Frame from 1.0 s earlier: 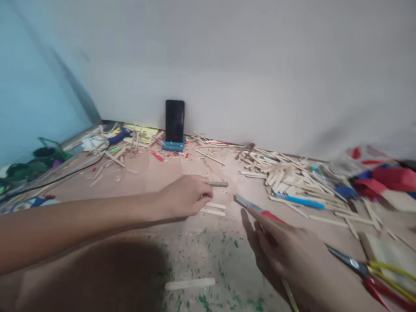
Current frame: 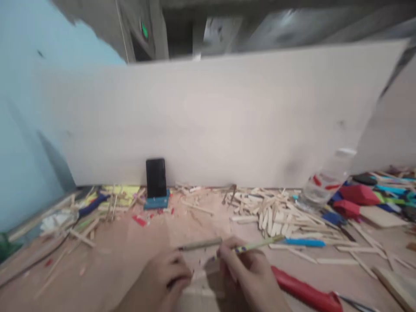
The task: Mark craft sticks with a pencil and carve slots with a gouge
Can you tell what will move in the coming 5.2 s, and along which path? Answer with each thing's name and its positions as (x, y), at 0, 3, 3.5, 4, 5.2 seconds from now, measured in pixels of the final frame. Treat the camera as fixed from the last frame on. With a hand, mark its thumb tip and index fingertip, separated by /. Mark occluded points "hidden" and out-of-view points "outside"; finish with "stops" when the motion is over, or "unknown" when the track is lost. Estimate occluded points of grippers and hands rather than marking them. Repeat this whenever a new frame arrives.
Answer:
green pencil with purple spots: (247, 248) (242, 255) (242, 257) (247, 260) (226, 259)
left hand: (187, 275)/(190, 284) outside unknown
right hand: (216, 241)/(214, 255) (203, 261)/(207, 266) (202, 263)/(206, 270) (201, 266)/(206, 270) (196, 270)/(209, 274)

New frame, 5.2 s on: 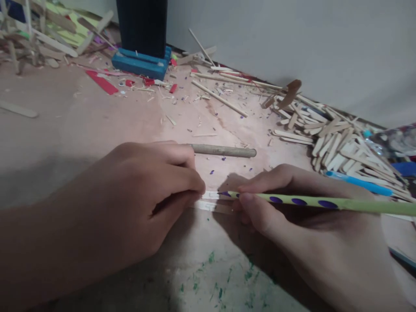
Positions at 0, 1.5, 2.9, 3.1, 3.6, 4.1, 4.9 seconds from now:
right hand: (224, 194)/(241, 201) (233, 199)/(247, 203) (232, 204)/(247, 209) (230, 207)/(245, 208) (231, 209)/(244, 209) (230, 206)/(235, 208) (228, 209)/(235, 210)

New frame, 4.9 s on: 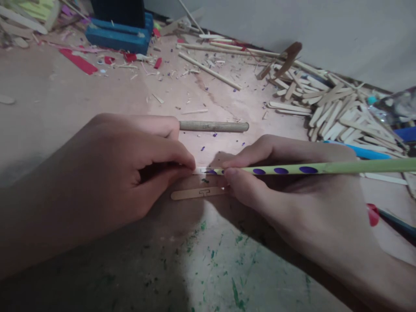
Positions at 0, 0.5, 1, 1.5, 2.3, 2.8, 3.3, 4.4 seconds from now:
left hand: (185, 160)/(196, 171) (184, 163)/(196, 170) (185, 165)/(196, 171) (183, 162)/(195, 173) (183, 159)/(185, 182) (181, 159)/(189, 180) (180, 160)/(194, 179) (186, 163)/(193, 177)
right hand: (220, 180)/(225, 179) (224, 174)/(229, 179) (227, 175)/(232, 181) (223, 179)/(235, 180) (220, 177)/(225, 182) (219, 179)/(225, 182) (226, 171)/(235, 180) (235, 159)/(242, 168)

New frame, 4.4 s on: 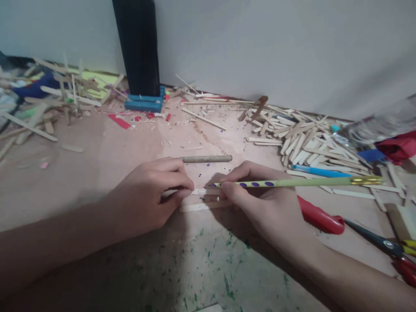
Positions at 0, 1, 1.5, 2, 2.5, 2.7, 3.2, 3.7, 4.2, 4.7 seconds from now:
green pencil with purple spots: (294, 183) (216, 149) (207, 143) stops
wooden-handled carving gouge: (203, 159) (203, 159) (203, 159) (200, 159) (281, 149) (252, 164) (249, 171) (251, 192) (258, 223) (232, 247)
wooden craft stick: (208, 309) (208, 309) outside (160, 275) (145, 233) (139, 217) (128, 187) stops
wooden craft stick: (202, 191) (202, 184) (202, 184) (202, 184) (202, 184) (203, 184) (188, 256) (198, 266) (177, 277) (182, 267)
left hand: (188, 186)/(193, 196) (194, 196)/(189, 190) (168, 306)/(176, 301) (136, 271)/(146, 276) (155, 200)/(157, 201) (189, 197)/(183, 187) (160, 243)/(158, 256) (167, 258)/(168, 264) outside/(169, 294) outside/(194, 286)
right hand: (219, 183)/(224, 189) (227, 142)/(232, 131) (216, 146)/(220, 135) (202, 161)/(204, 148) (281, 129)/(272, 131) (243, 150)/(245, 145) (231, 164)/(233, 165) (223, 194)/(232, 203) (204, 229)/(218, 232) (197, 245)/(204, 255)

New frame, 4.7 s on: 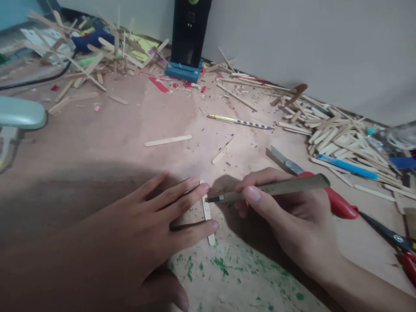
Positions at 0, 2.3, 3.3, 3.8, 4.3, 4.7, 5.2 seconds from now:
wooden-handled carving gouge: (270, 189) (276, 204) (262, 203) (261, 205) (260, 208) (257, 213) (261, 212)
left hand: (187, 287)/(217, 225) (186, 273)/(215, 225) (196, 277)/(217, 223) (194, 282)/(216, 223) (190, 273)/(217, 225) (190, 267)/(216, 224) (188, 269)/(216, 221)
right hand: (239, 183)/(239, 195) (237, 216)/(252, 206) (241, 204)/(223, 202) unknown

